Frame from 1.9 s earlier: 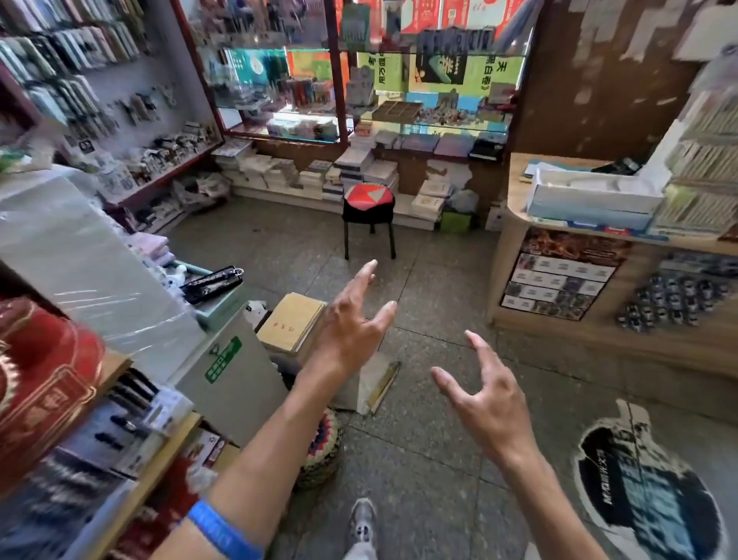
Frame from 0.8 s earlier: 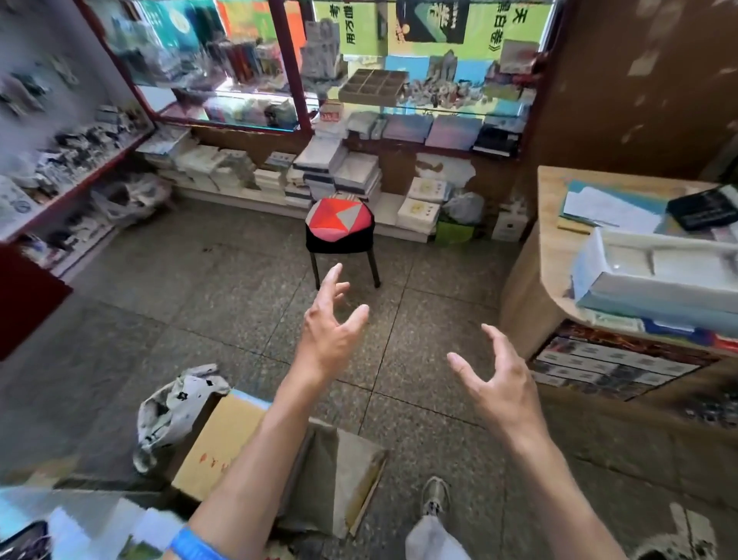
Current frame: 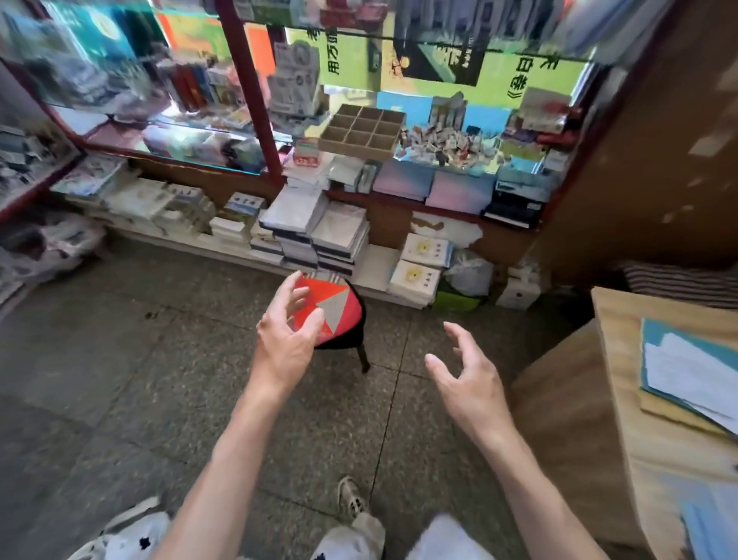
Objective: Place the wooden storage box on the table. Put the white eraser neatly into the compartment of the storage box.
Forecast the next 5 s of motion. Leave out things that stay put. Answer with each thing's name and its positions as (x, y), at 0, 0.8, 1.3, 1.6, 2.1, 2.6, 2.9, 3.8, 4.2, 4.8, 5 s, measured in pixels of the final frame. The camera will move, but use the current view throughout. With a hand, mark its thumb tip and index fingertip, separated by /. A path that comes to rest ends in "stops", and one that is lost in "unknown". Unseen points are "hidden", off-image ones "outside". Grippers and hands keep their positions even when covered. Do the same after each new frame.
left hand: (324, 301)/(303, 265) (329, 142)/(320, 124) (300, 147)/(298, 133) (297, 128)/(301, 119) (328, 137)/(327, 127) (329, 154)/(328, 139) (325, 156)/(324, 140) (355, 135)/(355, 121) (367, 141)/(365, 135) (360, 142)/(361, 134) (362, 147)/(362, 132)
right hand: (427, 344)/(444, 311) (386, 154)/(391, 145) (350, 147)/(355, 142) (342, 142)/(347, 139) (350, 165)/(353, 159) (347, 185)/(351, 177) (347, 184)/(351, 175) (362, 144)/(369, 139) (369, 151)/(374, 152) (384, 140)/(381, 138) (401, 155)/(397, 148)

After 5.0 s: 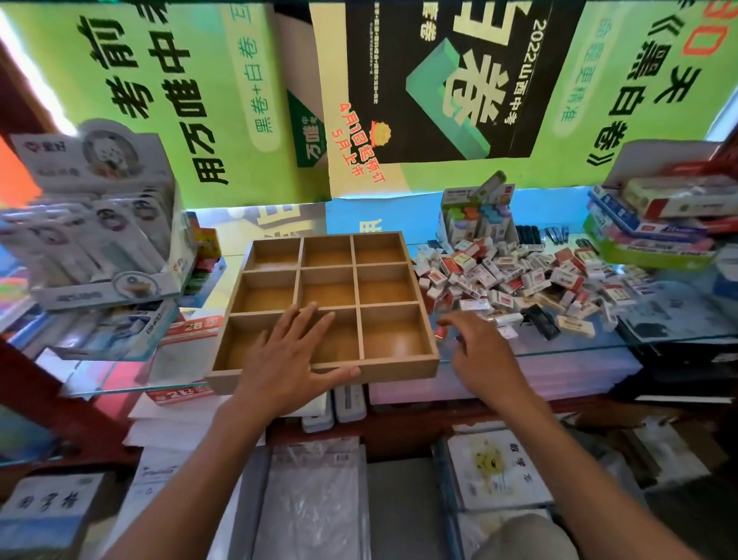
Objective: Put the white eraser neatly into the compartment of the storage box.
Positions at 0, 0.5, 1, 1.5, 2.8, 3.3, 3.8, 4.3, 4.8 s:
white eraser in red-and-white sleeve: hidden (442, 289) (376, 309) (373, 317) (366, 317) stops
white eraser in red-and-white sleeve: hidden hidden hidden hidden (434, 293) (429, 297) (378, 318) (383, 317) (385, 319)
right hand: (458, 343)/(436, 324) (438, 299)/(440, 282) (371, 305)/(377, 292) (369, 317)/(368, 300) (441, 296)/(440, 280) (436, 286)/(431, 298) (376, 311)/(377, 303) (378, 300)/(389, 292) (376, 298)/(390, 298)

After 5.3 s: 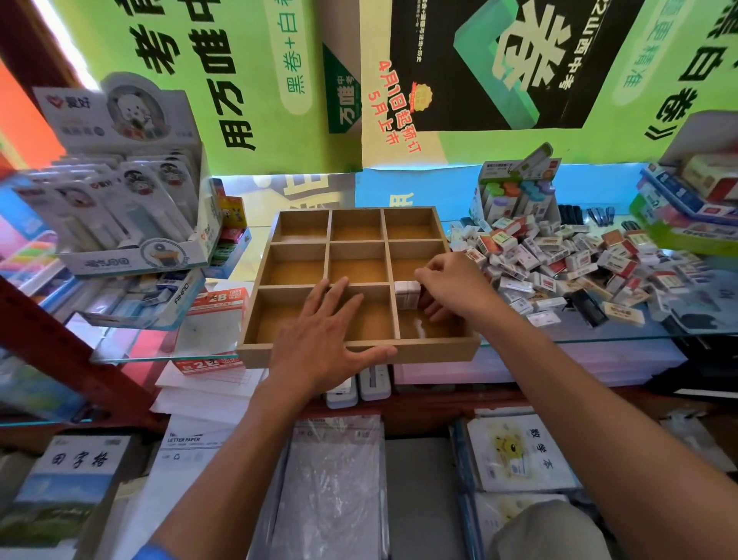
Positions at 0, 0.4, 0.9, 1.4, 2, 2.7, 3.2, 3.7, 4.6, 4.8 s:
white eraser in red-and-white sleeve: hidden hidden (463, 265) (450, 272) (448, 281) (426, 293) stops
left hand: (395, 348)/(361, 289) (407, 352)/(371, 285) (412, 353)/(374, 277) stops
right hand: (415, 270)/(417, 274) (498, 262)/(492, 237) (464, 256)/(458, 250) (463, 270)/(461, 264) (455, 279)/(457, 274) (425, 286)/(413, 267) (484, 246)/(480, 235) (470, 268)/(468, 242) (481, 284)/(482, 278) (488, 293)/(484, 287)

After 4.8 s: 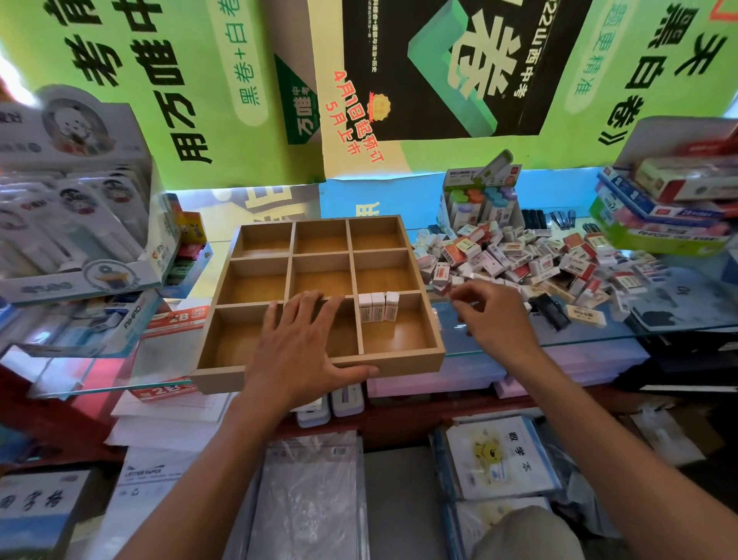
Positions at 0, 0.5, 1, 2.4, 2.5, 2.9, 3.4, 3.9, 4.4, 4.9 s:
white eraser in red-and-white sleeve: hidden hidden (466, 267) outside outside outside outside outside (554, 490) (487, 337)
black eraser: hidden hidden hidden hidden hidden outside outside outside (511, 456) (465, 328)
left hand: (374, 367)/(339, 294) (375, 368)/(339, 294) (374, 367)/(338, 293) outside/(590, 514) outside/(600, 517) (601, 553)/(605, 514) (555, 541)/(563, 507) (547, 511)/(540, 466) (424, 523)/(416, 456) (303, 385)/(298, 340)
right hand: (453, 302)/(448, 296) (468, 283)/(473, 267) (470, 265)/(472, 259) outside outside outside outside outside (500, 467)/(517, 462) (451, 332)/(461, 324)

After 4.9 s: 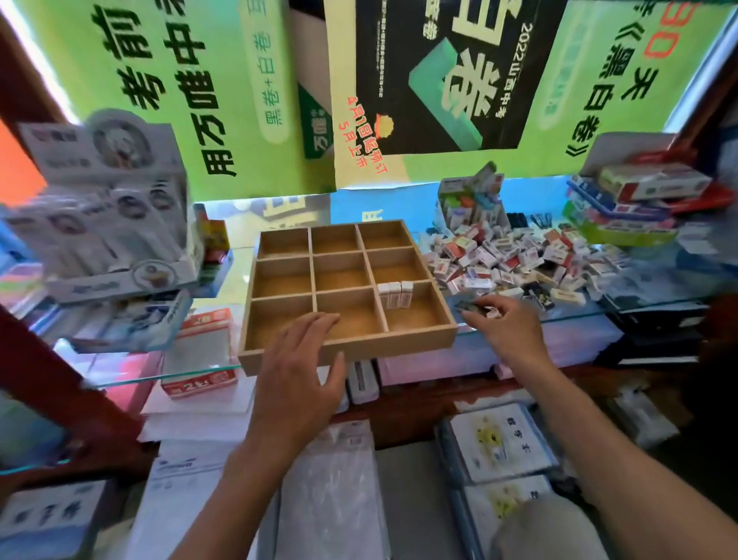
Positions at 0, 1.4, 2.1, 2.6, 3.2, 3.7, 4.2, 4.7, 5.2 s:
white eraser in red-and-white sleeve: (491, 312) (444, 290) (417, 292) stops
white eraser in red-and-white sleeve: hidden hidden hidden hidden hidden (480, 245) (462, 265) (448, 269) (428, 278)
left hand: (345, 354)/(338, 317) (368, 317)/(368, 294) (422, 303)/(412, 283) (412, 325)/(379, 274) (409, 340)/(376, 276) stops
right hand: (460, 311)/(468, 304) (451, 296)/(449, 282) (428, 289)/(432, 266) (417, 285)/(409, 280) (463, 261)/(472, 251) (486, 245)/(484, 245) (465, 255)/(450, 259) (445, 259)/(441, 256) (423, 281)/(419, 269)

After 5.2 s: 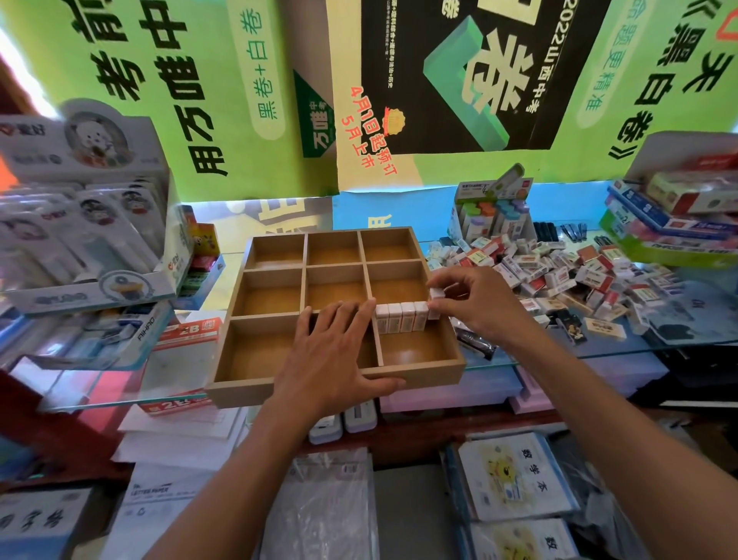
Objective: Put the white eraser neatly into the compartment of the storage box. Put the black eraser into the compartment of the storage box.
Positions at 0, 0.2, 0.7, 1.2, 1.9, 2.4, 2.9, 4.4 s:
black eraser: (475, 344) (475, 344) (475, 344) (475, 344) (476, 347) (479, 328) (347, 338) (317, 326)
left hand: (404, 377)/(372, 293) (405, 377)/(373, 292) (406, 376)/(372, 292) (407, 377)/(373, 304) (408, 380)/(367, 292) (412, 380)/(374, 295) (287, 350)/(289, 323) (293, 327)/(297, 311)
right hand: (429, 305)/(426, 290) (424, 315)/(423, 297) (477, 224)/(472, 219) (461, 248)/(458, 242) (474, 357)/(479, 348) (488, 335)/(483, 329) (341, 351)/(343, 330) (325, 320)/(320, 318)

